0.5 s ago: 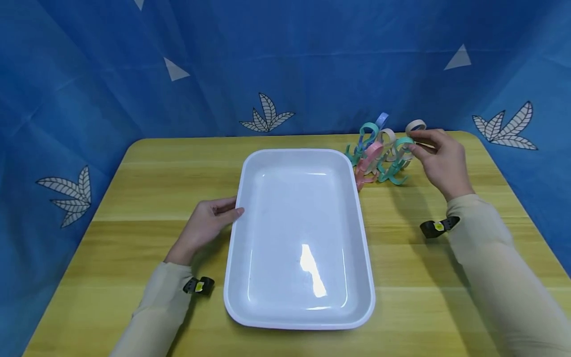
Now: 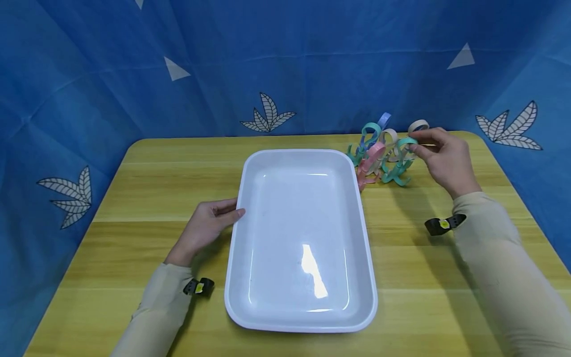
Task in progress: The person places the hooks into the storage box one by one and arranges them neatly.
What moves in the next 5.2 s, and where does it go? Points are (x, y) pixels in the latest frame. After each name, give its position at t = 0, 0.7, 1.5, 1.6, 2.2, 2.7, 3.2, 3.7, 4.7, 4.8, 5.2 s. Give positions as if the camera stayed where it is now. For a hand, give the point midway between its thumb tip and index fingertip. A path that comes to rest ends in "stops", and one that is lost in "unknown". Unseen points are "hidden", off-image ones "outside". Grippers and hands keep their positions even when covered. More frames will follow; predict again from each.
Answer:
green plastic four-prong hook: (400, 164) (413, 162) (405, 171) (402, 171) (373, 173) (344, 169) (329, 169) (315, 172) (287, 176) (285, 176) (281, 178)
right hand: (411, 140) (429, 134) (418, 141) (415, 142) (382, 143) (348, 143) (329, 145) (313, 151) (282, 157) (279, 157) (277, 160)

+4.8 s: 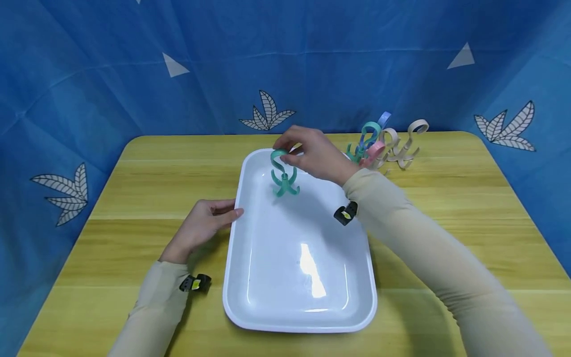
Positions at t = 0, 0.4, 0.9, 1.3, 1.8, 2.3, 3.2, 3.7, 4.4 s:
pink plastic four-prong hook: (372, 155) (372, 155) (372, 155) (372, 155) (372, 155) (372, 155) (367, 165) stops
right hand: (280, 156) (277, 159) (283, 154) (306, 146) (342, 137) (376, 132) (377, 143) (375, 147) (376, 147)

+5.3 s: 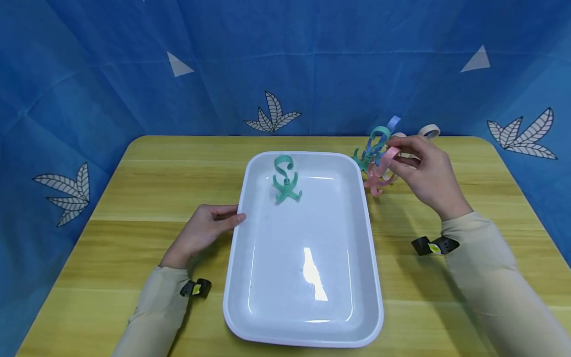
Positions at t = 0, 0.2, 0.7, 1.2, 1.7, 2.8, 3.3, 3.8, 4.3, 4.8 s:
pink plastic four-prong hook: (381, 173) (382, 173) (388, 171) (391, 171) (385, 172) (340, 180) (332, 183) stops
right hand: (388, 152) (390, 152) (396, 150) (398, 151) (391, 152) (341, 161) (332, 168) (328, 169) (343, 158) (378, 142)

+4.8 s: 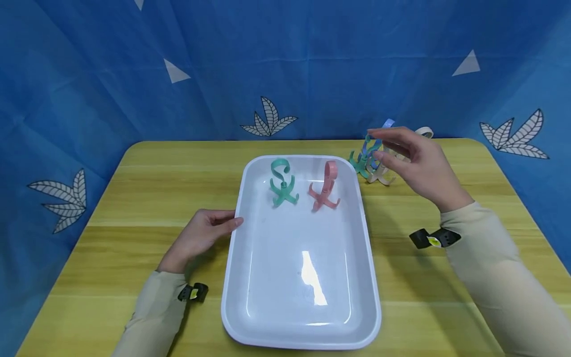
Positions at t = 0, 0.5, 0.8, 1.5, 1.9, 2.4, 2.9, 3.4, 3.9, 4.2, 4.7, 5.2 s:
beige plastic four-prong hook: (382, 170) (382, 170) (382, 170) (385, 161) (385, 160) (385, 160) (395, 160) (405, 162) (410, 163) (410, 162) (412, 163) (407, 171)
right hand: (373, 144) (398, 134) (399, 132) (398, 138) (395, 137) (396, 138) (406, 137) (416, 140) (423, 139) (426, 137) (432, 134) (428, 141)

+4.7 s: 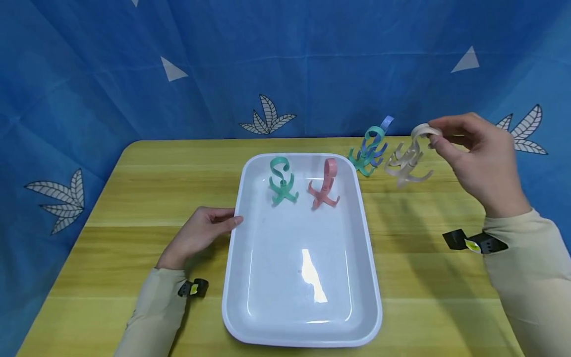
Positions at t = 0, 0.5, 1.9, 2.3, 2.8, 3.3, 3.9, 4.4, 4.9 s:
beige plastic four-prong hook: (411, 161) (406, 169) (349, 192) (329, 201) (304, 206) (293, 211) (282, 216) (279, 219) (278, 220)
right hand: (431, 132) (427, 138) (360, 170) (334, 178) (303, 187) (289, 193) (279, 196) (278, 199) (295, 192)

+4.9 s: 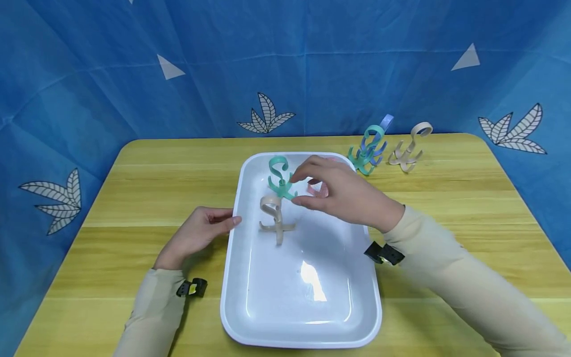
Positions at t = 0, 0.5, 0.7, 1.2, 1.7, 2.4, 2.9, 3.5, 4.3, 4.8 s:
green plastic four-prong hook: (364, 151) (364, 151) (364, 151) (364, 151) (364, 151) (364, 151) (365, 151) (368, 151) (379, 155) (380, 164)
right hand: (294, 192) (333, 168) (350, 158) (377, 136) (379, 129) (377, 130) (377, 130) (377, 129) (389, 130) (393, 138)

